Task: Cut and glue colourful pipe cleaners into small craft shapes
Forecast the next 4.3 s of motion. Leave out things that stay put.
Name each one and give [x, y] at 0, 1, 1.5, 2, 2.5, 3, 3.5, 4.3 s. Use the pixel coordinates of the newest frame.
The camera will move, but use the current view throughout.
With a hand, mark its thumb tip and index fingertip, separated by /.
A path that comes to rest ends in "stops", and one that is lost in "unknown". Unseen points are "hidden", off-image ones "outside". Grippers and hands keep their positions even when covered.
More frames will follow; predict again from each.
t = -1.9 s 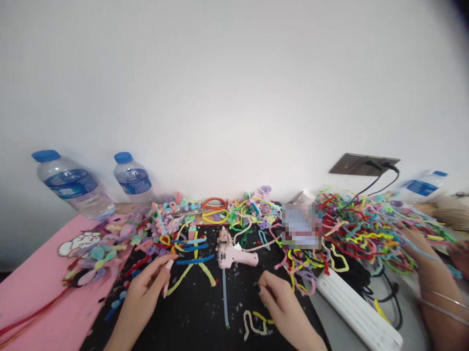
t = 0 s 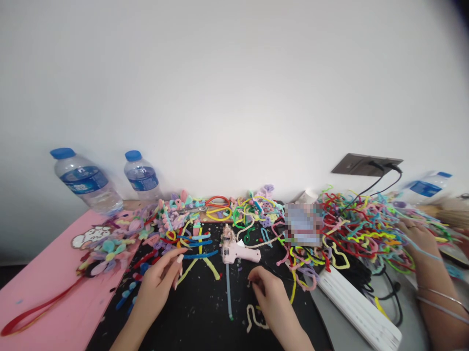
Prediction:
pale yellow pipe cleaner: [339, 257] [339, 257] [339, 257] [339, 257] [339, 257] [333, 254] [255, 271] [224, 247]
bright yellow pipe cleaner: [293, 292] [293, 292] [293, 292] [287, 306] [275, 271] [278, 286] stops
left hand: [182, 257]/[187, 250] [167, 264]/[169, 254] [157, 278]/[159, 268] [171, 285]/[172, 276] [215, 290]/[222, 283] [185, 285]/[189, 278] [222, 293]/[229, 272] [208, 274]/[210, 278]
right hand: [259, 286]/[249, 283] [251, 287]/[248, 284] [277, 280]/[270, 276] [301, 316]/[280, 302] [263, 294]/[253, 279] [338, 256]/[341, 256] [238, 290]/[226, 291] [239, 277]/[240, 281]

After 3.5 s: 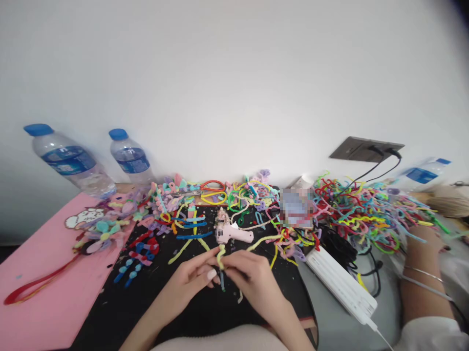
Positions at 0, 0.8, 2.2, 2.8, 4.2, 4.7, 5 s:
pale yellow pipe cleaner: [245, 250] [216, 228] [230, 252] [225, 251] [230, 250] [228, 262] [234, 249]
left hand: [213, 269]/[221, 251] [199, 253]/[202, 256] [191, 244]/[193, 260] [188, 237]/[192, 247] [191, 239]/[197, 243] [203, 247]/[203, 256] [205, 247]/[205, 254]
right hand: [228, 267]/[217, 267] [230, 256]/[231, 259] [227, 253]/[228, 271] [234, 241]/[234, 260] [232, 244]/[226, 257] [225, 252]/[222, 255] [214, 262]/[217, 260]

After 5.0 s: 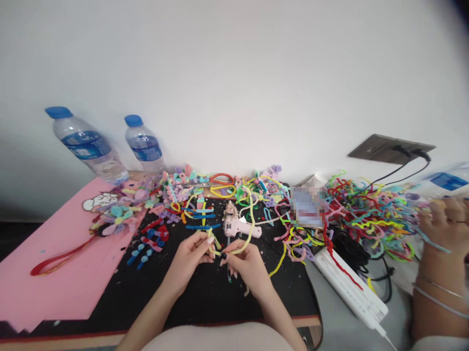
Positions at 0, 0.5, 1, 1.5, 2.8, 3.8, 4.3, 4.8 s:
pale yellow pipe cleaner: [244, 244] [243, 232] [239, 230] [241, 229] [239, 224] [222, 220] [225, 221] [216, 225]
left hand: [215, 239]/[215, 245] [223, 242]/[224, 251] [221, 243]/[223, 252] [220, 246]/[226, 247] [221, 249]/[222, 261] [221, 254]/[213, 268] [222, 260]/[217, 271] [223, 266]/[215, 270]
right hand: [224, 254]/[226, 253] [227, 238]/[230, 241] [226, 238]/[228, 239] [228, 238]/[231, 242] [225, 242]/[230, 245] [222, 247]/[224, 246] [221, 243]/[227, 248] [216, 252]/[223, 254]

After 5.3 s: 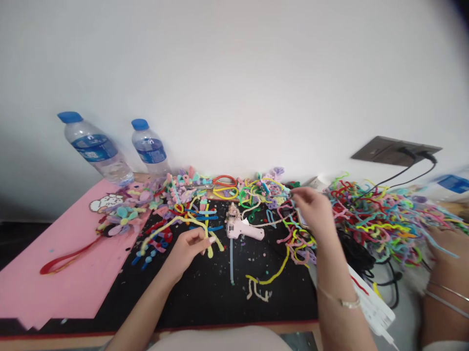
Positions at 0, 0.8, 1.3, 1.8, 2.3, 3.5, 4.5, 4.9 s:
pale yellow pipe cleaner: [186, 221] [186, 215] [184, 210] [185, 214] [183, 212] [182, 211] [227, 214] [242, 215]
red pipe cleaner flower with green leaves: [292, 186] [303, 184] [299, 206] [283, 206] [272, 198] [243, 206] [273, 186] [273, 186]
left hand: [214, 237]/[202, 250] [212, 237]/[200, 250] [212, 237]/[200, 250] [211, 237]/[200, 250] [210, 237]/[200, 251] [210, 236]/[199, 249] [231, 248]/[218, 259] [234, 247]/[226, 254]
right hand: [294, 196]/[289, 193] [307, 190]/[311, 185] [308, 214]/[307, 205] [291, 209]/[292, 212] [281, 208]/[282, 208] [251, 210]/[237, 202] [229, 236]/[231, 241] [232, 228]/[236, 232]

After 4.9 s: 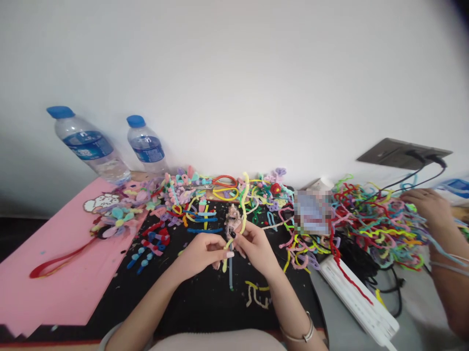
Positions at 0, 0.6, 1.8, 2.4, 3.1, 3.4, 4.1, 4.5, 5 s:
pale yellow pipe cleaner: [243, 219] [255, 236] [258, 242] [256, 238] [257, 249] [256, 243] [255, 248] [247, 246] [241, 247]
left hand: [234, 253]/[225, 259] [223, 240]/[214, 254] [223, 247]/[229, 248] [222, 245]/[224, 249] [224, 257]/[216, 260] [226, 252]/[223, 258] [223, 246]/[221, 237] [218, 238]/[218, 244] [221, 238]/[222, 243]
right hand: [232, 233]/[236, 237] [233, 242]/[237, 250] [234, 245]/[236, 247] [231, 242]/[236, 243] [233, 256]/[238, 259] [233, 244]/[237, 245] [230, 242]/[235, 252] [222, 240]/[226, 245] [225, 243]/[228, 254]

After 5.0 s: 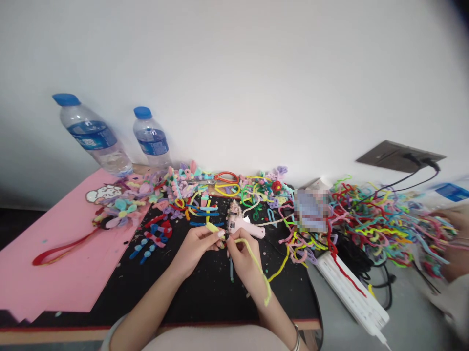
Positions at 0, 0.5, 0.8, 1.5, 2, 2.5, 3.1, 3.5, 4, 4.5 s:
pale yellow pipe cleaner: [243, 241] [241, 245] [243, 243] [234, 259] [245, 248] [248, 254] [244, 240] [242, 235] stops
left hand: [225, 232]/[225, 237] [224, 231]/[222, 241] [227, 237]/[219, 250] [232, 283]/[224, 291] [230, 239]/[228, 259] [233, 233]/[228, 255] [234, 238]/[237, 235] [235, 243]/[239, 234] [230, 238]/[231, 237] [230, 239]/[231, 230]
right hand: [228, 236]/[230, 247] [225, 240]/[228, 252] [231, 237]/[236, 252] [224, 257]/[236, 273] [243, 236]/[245, 256] [243, 233]/[245, 250] [239, 227]/[244, 242] [241, 225]/[245, 240] [245, 226]/[241, 240] [245, 225]/[246, 242]

